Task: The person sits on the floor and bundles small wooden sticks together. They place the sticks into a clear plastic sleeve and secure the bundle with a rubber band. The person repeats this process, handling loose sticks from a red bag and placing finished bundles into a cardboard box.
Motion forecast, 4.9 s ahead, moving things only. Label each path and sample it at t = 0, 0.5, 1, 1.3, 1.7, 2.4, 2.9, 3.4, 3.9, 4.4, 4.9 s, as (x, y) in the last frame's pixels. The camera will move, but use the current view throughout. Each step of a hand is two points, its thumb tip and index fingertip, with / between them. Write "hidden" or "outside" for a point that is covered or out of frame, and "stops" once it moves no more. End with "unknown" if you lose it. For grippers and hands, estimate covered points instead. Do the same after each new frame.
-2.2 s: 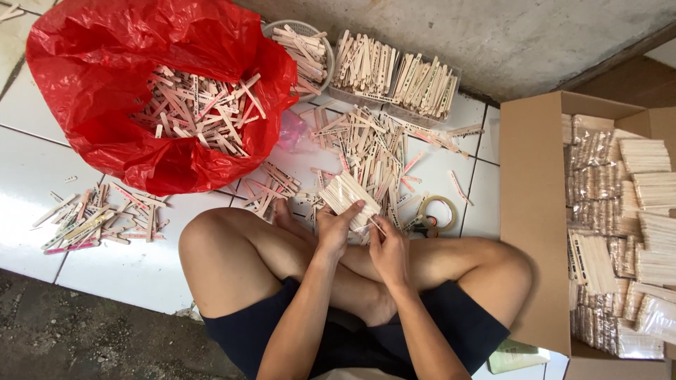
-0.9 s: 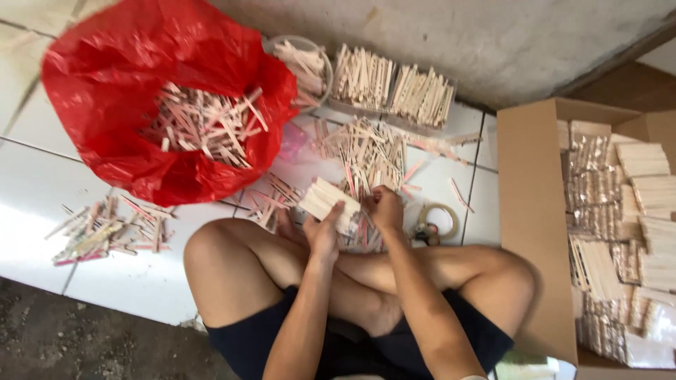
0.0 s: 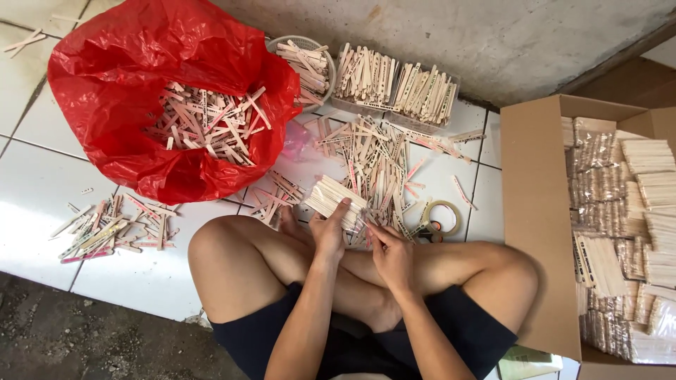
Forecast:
clear plastic sleeve of wooden sticks: (336, 202) (337, 201) (339, 200) (342, 200) (349, 205) (352, 206) (332, 199) (334, 198) (343, 200) (344, 199) (354, 202)
left hand: (351, 194)/(338, 197) (355, 193)/(342, 195) (353, 201)/(343, 203) (353, 202)/(343, 202) (371, 202)/(358, 200) (371, 202)/(357, 203) (349, 191)/(335, 194) (350, 191)/(337, 193) (356, 200)/(345, 198) (357, 200)/(346, 198) (375, 205)/(362, 200)
right hand: (373, 236)/(364, 222) (374, 235)/(367, 222) (378, 231)/(371, 217) (378, 232)/(372, 219) (372, 228)/(373, 221) (374, 222)/(392, 226) (370, 230)/(373, 225) (382, 232)/(379, 222) (373, 231)/(369, 220) (373, 230)/(369, 219) (372, 226)/(378, 225)

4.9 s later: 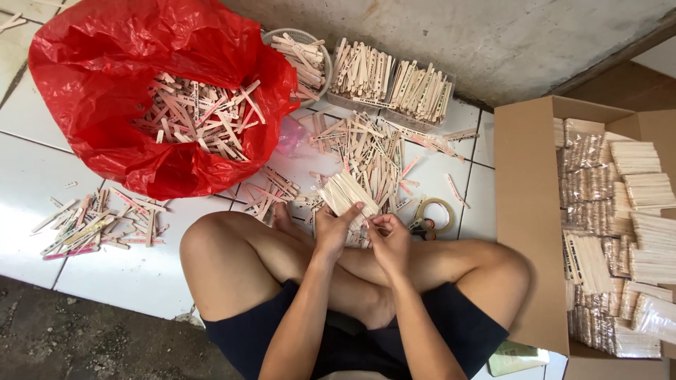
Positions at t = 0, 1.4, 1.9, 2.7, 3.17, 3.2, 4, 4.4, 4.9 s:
left hand: (370, 202)/(357, 197) (342, 194)/(336, 189) (349, 199)/(341, 191) (349, 196)/(347, 195) (346, 195)/(343, 192) (347, 195)/(343, 191) (351, 198)/(342, 192) (354, 200)/(342, 189) (347, 200)/(336, 194)
right hand: (366, 224)/(372, 222) (378, 227)/(398, 220) (360, 220)/(370, 213) (364, 217)/(378, 214) (363, 216)/(375, 212) (364, 216)/(377, 210) (365, 219)/(373, 202) (370, 223)/(385, 197) (365, 226)/(375, 196)

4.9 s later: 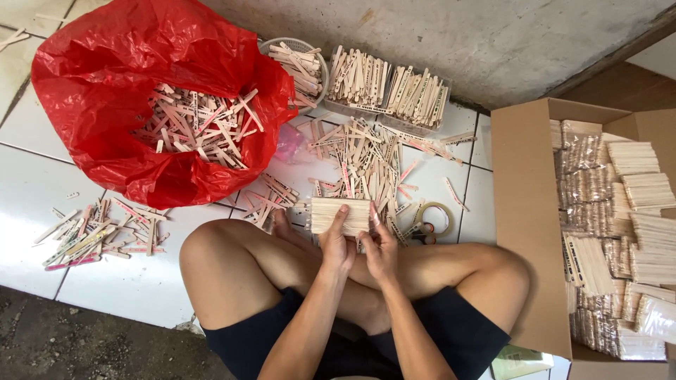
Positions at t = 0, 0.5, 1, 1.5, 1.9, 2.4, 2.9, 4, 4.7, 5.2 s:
clear plastic sleeve of wooden sticks: (341, 215) (325, 208) (339, 197) (338, 198) (338, 200) (337, 197) (339, 197) (349, 205) (313, 198) (334, 198)
flat wooden stick: hidden hidden (389, 203) (368, 230) (362, 226) (362, 224) (362, 226) (367, 226) hidden hidden
flat wooden stick: hidden hidden hidden hidden hidden hidden hidden hidden (367, 190) (365, 225)
left hand: (345, 205)/(334, 198) (328, 193)/(316, 194) (349, 197)/(334, 191) (340, 201)/(328, 193) (341, 209)/(330, 203) (345, 211)/(336, 206) (350, 198)/(346, 196) (361, 203)/(357, 203) (322, 194)/(316, 193) (346, 202)/(337, 201)
right hand: (363, 230)/(372, 200) (406, 194)/(407, 192) (391, 217)/(387, 213) (373, 245)/(368, 229) (365, 241)/(361, 226) (366, 238)/(363, 225) (365, 238)/(366, 227) (373, 240)/(374, 231) (365, 203)/(373, 197) (371, 240)/(366, 225)

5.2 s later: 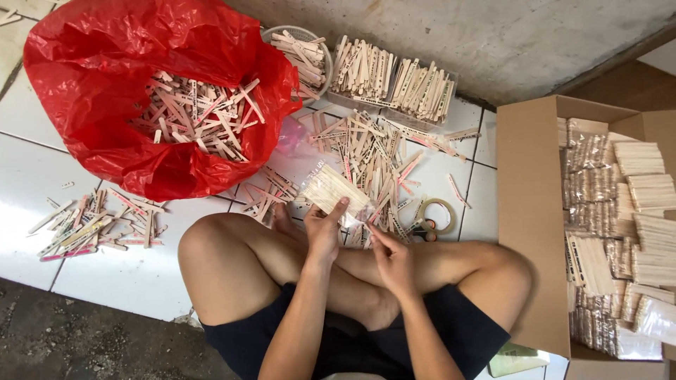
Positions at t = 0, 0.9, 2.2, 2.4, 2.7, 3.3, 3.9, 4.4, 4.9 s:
clear plastic sleeve of wooden sticks: (335, 194) (339, 196) (334, 195) (354, 199) (355, 205) (341, 198) (341, 196) (351, 203) (352, 204)
flat wooden stick: hidden hidden (385, 230) (400, 216) (395, 216) (375, 239) (366, 229) (370, 225) (371, 227)
left hand: (347, 198)/(338, 198) (353, 195)/(343, 195) (349, 194)/(340, 193) (371, 206)/(359, 198) (378, 218)/(365, 207) (361, 200)/(349, 199) (362, 197)/(349, 196) (376, 210)/(363, 205) (376, 211)/(363, 208)
right hand: (373, 238)/(368, 223) (368, 231)/(368, 217) (374, 237)/(381, 234) (379, 216)/(387, 208) (371, 226)/(374, 218) (382, 253)/(381, 238) (372, 244)/(370, 232) (375, 237)/(372, 225) (374, 233)/(374, 227)

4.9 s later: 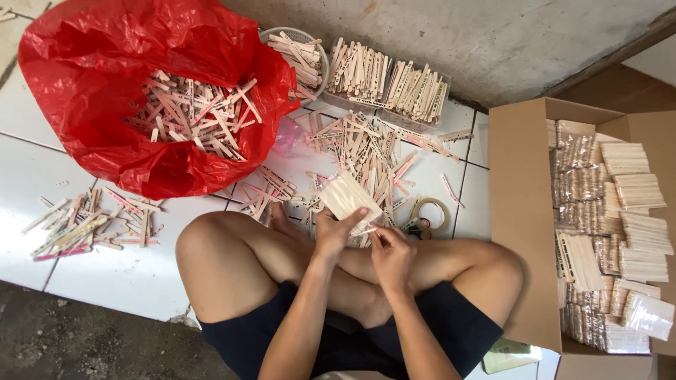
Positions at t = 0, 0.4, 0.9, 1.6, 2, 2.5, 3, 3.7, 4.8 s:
clear plastic sleeve of wooden sticks: (350, 202) (357, 209) (319, 195) (338, 196) (359, 199) (353, 205) (353, 208) (334, 194) (349, 206)
flat wooden stick: hidden hidden (365, 204) (413, 192) (403, 199) (394, 204) (370, 203) (360, 237) (388, 202)
left hand: (373, 208)/(360, 205) (375, 211)/(365, 210) (329, 196)/(318, 197) (356, 202)/(343, 195) (371, 223)/(362, 207) (367, 218)/(356, 202) (379, 223)/(367, 209) (356, 199)/(342, 200) (375, 212)/(363, 206)
right hand: (371, 230)/(371, 224) (369, 229)/(393, 236) (364, 212)/(374, 217) (406, 201)/(396, 201) (370, 216)/(394, 210) (361, 222)/(387, 219) (372, 227)/(389, 219) (362, 248)/(362, 235) (364, 227)/(386, 224)

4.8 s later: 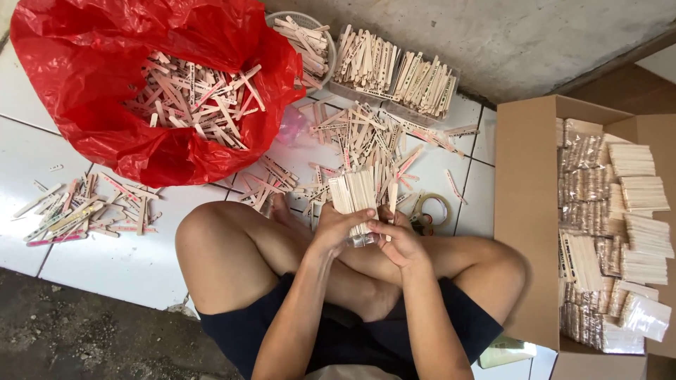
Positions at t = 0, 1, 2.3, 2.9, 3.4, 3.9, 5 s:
clear plastic sleeve of wooden sticks: (354, 201) (326, 189) (333, 189) (340, 188) (347, 190) (348, 192) (356, 205)
flat wooden stick: (393, 197) (355, 228) (353, 223) (358, 218) (364, 217) (369, 217) hidden
left hand: (381, 209)/(369, 201) (355, 183)/(337, 183) (362, 186)/(345, 183) (335, 194)/(336, 200) (367, 211)/(356, 202) (369, 208)/(359, 204) (369, 203)/(359, 197)
right hand: (368, 223)/(390, 220) (361, 237)/(349, 233) (359, 236)/(355, 224) (363, 228)/(360, 218) (368, 224)/(367, 220) (375, 228)/(376, 232) (379, 228)/(376, 227)

